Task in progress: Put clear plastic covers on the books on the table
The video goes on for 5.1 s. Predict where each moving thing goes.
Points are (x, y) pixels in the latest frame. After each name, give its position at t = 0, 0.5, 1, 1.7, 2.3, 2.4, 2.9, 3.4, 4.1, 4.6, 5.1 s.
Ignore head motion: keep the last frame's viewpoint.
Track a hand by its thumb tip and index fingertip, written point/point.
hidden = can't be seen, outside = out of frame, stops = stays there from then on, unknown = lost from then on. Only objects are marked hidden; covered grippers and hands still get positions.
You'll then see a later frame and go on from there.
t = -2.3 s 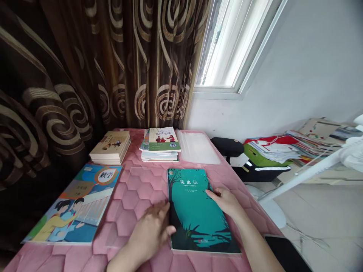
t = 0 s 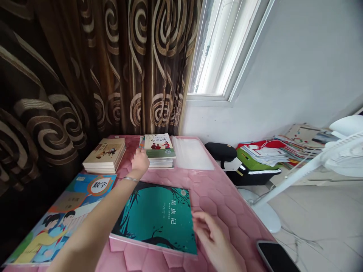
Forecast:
teal paperback book: (156, 215) (160, 217) (169, 221) (167, 218) (169, 217) (169, 218) (168, 222) stops
clear plastic book cover: (162, 180) hidden hidden (167, 182) (167, 182) (167, 182) (167, 182) (167, 182) (167, 180) (170, 177) (168, 180)
left hand: (145, 158)/(145, 153) (121, 215)/(121, 206) (132, 230)/(133, 216) (160, 262)/(167, 221) (154, 261)/(165, 224) (154, 260)/(164, 225) (144, 214)/(144, 212) (143, 195)/(140, 197) (136, 173)/(136, 174) (142, 173)/(141, 176) (141, 189)/(138, 178)

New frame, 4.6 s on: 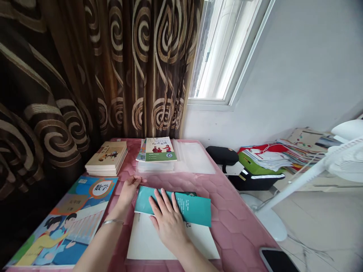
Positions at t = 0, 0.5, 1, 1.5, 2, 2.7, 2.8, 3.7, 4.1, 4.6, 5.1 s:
left hand: (144, 176)/(143, 179) (143, 192)/(140, 181) (143, 194)/(140, 181) (141, 192)/(137, 182) (141, 192)/(136, 182) (141, 191)/(136, 182) (141, 191)/(137, 182) (141, 191)/(137, 182) (141, 191)/(137, 182) (141, 191)/(137, 182) (141, 190)/(139, 184)
right hand: (154, 215)/(149, 198) (152, 217)/(148, 201) (152, 220)/(147, 203) (175, 197)/(174, 188) (192, 187)/(196, 178) (192, 189)/(194, 187) (192, 189)/(195, 188) (195, 187)/(195, 187) (196, 187)/(195, 185) (196, 187)/(197, 189) (194, 191)/(193, 192)

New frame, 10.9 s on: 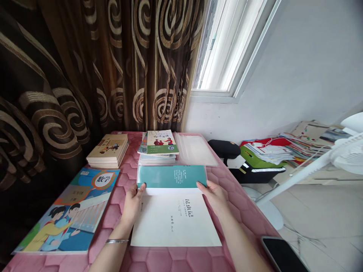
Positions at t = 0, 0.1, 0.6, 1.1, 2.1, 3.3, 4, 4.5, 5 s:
right hand: (197, 183)/(193, 180) (197, 182)/(194, 182) (198, 182)/(194, 181) (197, 182)/(193, 181) (197, 183)/(193, 180) (197, 183)/(193, 181) (197, 183)/(194, 180) (200, 181)/(195, 180) (201, 181)/(204, 190)

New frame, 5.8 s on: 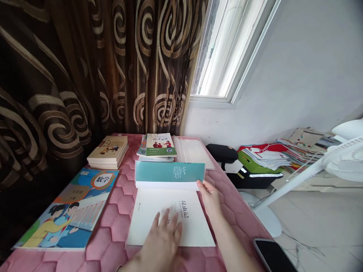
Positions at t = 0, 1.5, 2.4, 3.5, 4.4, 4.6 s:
teal paperback book: (170, 204) (166, 221) (168, 218) (166, 220) (167, 217) (167, 217)
clear plastic book cover: (170, 172) (167, 181) stops
left hand: (182, 250)/(182, 222) (173, 263)/(182, 246) (169, 206)/(167, 192) (159, 200)/(153, 187) (159, 189)/(158, 176) (158, 189)/(159, 177)
right hand: (197, 181)/(197, 188) (190, 185)/(191, 193) (190, 187)/(190, 192) (169, 201)/(171, 188) (152, 187)/(157, 176) (150, 183)/(155, 174)

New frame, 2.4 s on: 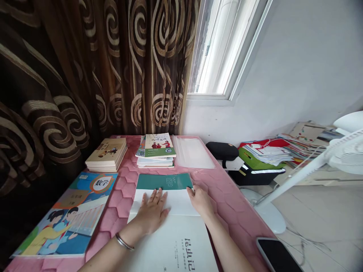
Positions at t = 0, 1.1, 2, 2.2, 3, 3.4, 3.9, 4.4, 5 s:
left hand: (169, 209)/(166, 193) (159, 202)/(152, 189) (159, 191)/(158, 178) (158, 191)/(158, 178) (149, 186)/(151, 175) (164, 188)/(164, 176) (161, 187)/(160, 176) (141, 200)/(143, 189) (142, 202)/(145, 193)
right hand: (189, 188)/(191, 193) (169, 203)/(170, 190) (151, 189)/(157, 178) (149, 185)/(154, 175) (175, 185)/(182, 176) (170, 186)/(178, 177) (168, 184)/(174, 176) (175, 186)/(183, 177) (135, 183)/(144, 179)

